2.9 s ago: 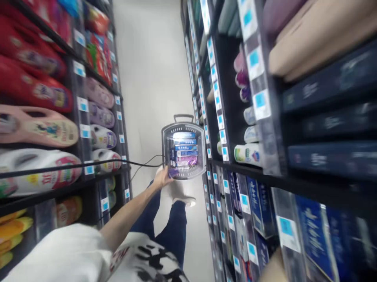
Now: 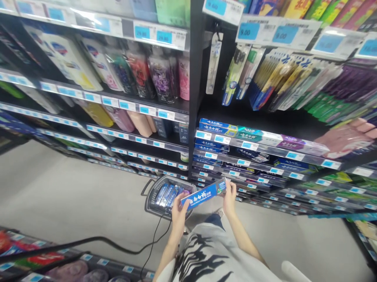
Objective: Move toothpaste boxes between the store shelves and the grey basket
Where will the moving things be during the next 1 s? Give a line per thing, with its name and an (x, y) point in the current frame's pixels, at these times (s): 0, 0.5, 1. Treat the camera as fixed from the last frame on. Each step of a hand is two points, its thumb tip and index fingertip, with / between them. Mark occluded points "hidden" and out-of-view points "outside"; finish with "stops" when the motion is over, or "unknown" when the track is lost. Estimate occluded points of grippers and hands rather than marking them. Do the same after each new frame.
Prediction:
blue toothpaste box: (203, 194) (193, 198) (193, 198)
left hand: (188, 200)/(185, 194) (170, 198)/(169, 192) (176, 199)/(171, 192)
right hand: (226, 182)/(227, 184) (218, 193)/(215, 192) (214, 189)/(210, 191)

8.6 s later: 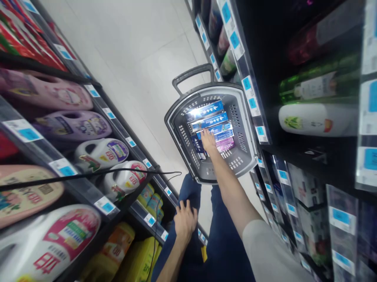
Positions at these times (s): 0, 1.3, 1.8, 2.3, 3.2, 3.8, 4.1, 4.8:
blue toothpaste box: (214, 130) (233, 241) hidden hidden hidden hidden hidden hidden
left hand: (191, 207)/(187, 201) (210, 241)/(205, 224) unknown
right hand: (204, 139)/(199, 132) (265, 278)/(264, 257) unknown

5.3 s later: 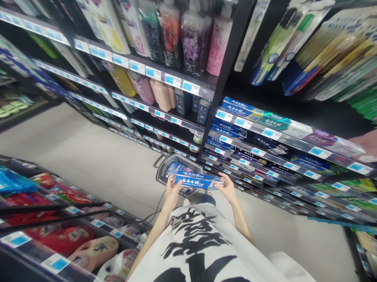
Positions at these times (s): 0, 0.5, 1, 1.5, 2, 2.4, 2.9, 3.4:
blue toothpaste box: (198, 182) (201, 182) (201, 185) (202, 187) (202, 191) (202, 190) (204, 187) hidden
left hand: (182, 180)/(177, 175) (187, 187)/(179, 178) (186, 189)/(180, 180) (185, 185)/(184, 182) (180, 182)/(184, 193) (181, 184)/(186, 188) (184, 185)/(184, 180) (190, 202)/(191, 201)
right hand: (215, 184)/(218, 174) (216, 186)/(220, 178) (218, 188)/(220, 178) (220, 180)/(215, 184) (217, 183)/(217, 200) (218, 183)/(215, 191) (219, 188)/(219, 185) unknown

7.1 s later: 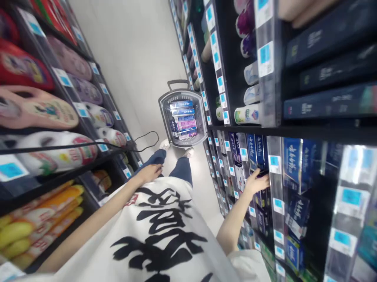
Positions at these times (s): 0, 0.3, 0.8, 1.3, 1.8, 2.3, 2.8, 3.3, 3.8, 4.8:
blue toothpaste box: (183, 112) (183, 112) (183, 112) (183, 112) (183, 112) (183, 113) (182, 128) (191, 184) (197, 197) (219, 244)
left hand: (163, 171)/(164, 169) (167, 163)/(168, 164) (165, 172)/(164, 168) (158, 174)/(156, 170) (176, 173)/(173, 172) (179, 162)/(170, 163) (177, 164)/(169, 164) (163, 168)/(166, 169) (171, 177)/(172, 173) (230, 249)/(227, 230)
right hand: (260, 171)/(268, 172) (222, 180)/(233, 176) (187, 182)/(190, 176) (185, 171)/(187, 164) (184, 149)/(184, 142) (184, 117)/(181, 112) (183, 132)/(186, 128) (189, 180)/(190, 180) (198, 195)/(199, 193) (227, 273)/(224, 257)

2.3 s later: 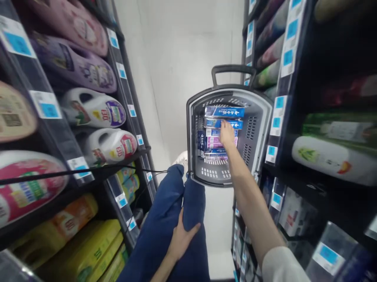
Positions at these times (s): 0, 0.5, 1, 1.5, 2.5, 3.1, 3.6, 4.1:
blue toothpaste box: (224, 124) (216, 150) outside outside hidden hidden hidden hidden
left hand: (196, 222)/(181, 208) (191, 225)/(179, 209) outside/(162, 270) outside unknown
right hand: (223, 133)/(221, 123) (215, 159)/(223, 152) outside outside unknown

